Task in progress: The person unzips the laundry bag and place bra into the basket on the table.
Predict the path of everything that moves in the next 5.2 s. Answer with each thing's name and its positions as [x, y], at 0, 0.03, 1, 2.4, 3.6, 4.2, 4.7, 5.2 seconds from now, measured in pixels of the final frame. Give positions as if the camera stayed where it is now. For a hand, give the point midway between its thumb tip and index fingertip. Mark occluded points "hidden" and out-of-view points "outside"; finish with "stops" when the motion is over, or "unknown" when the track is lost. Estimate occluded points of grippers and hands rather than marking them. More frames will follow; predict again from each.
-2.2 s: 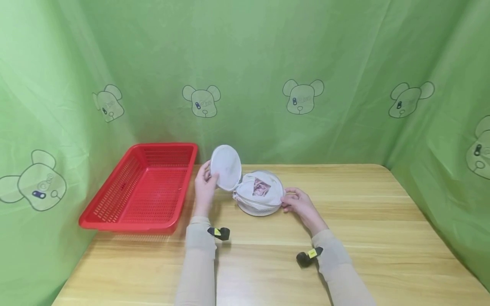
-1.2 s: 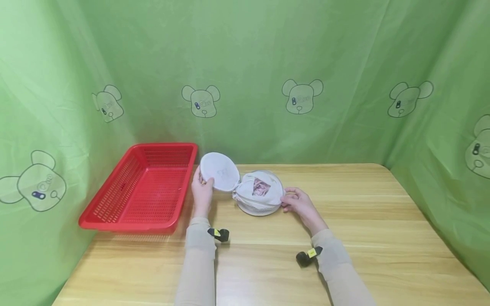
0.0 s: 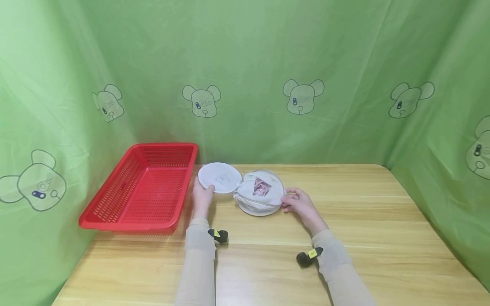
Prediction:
left hand: [216, 180] [217, 181] [224, 184] [223, 179] [250, 171] [273, 181] [282, 186] [284, 179]

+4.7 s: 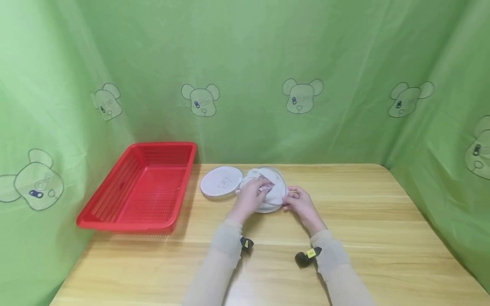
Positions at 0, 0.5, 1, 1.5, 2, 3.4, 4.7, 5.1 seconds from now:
white round mesh laundry bag: [254, 191] [254, 192] [252, 193] [252, 193] [250, 196] [248, 199] stops
left hand: [281, 186] [283, 178] [277, 180] [272, 182] [270, 185] [271, 190] [272, 188] [272, 185]

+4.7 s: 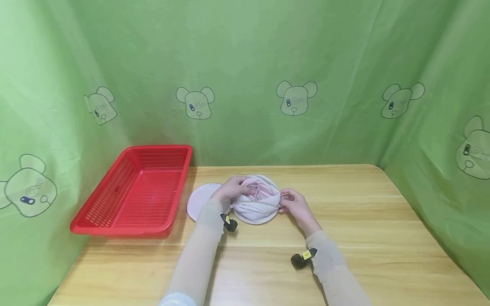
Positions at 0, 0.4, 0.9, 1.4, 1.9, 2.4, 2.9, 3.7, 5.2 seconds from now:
pink satin bra: [258, 191] [258, 190] [255, 185] [253, 181] [249, 178] [248, 174] [246, 171] [243, 167] [232, 156]
left hand: [268, 190] [267, 187] [264, 180] [257, 174] [253, 172] [251, 166] [249, 163] [245, 159] [234, 148]

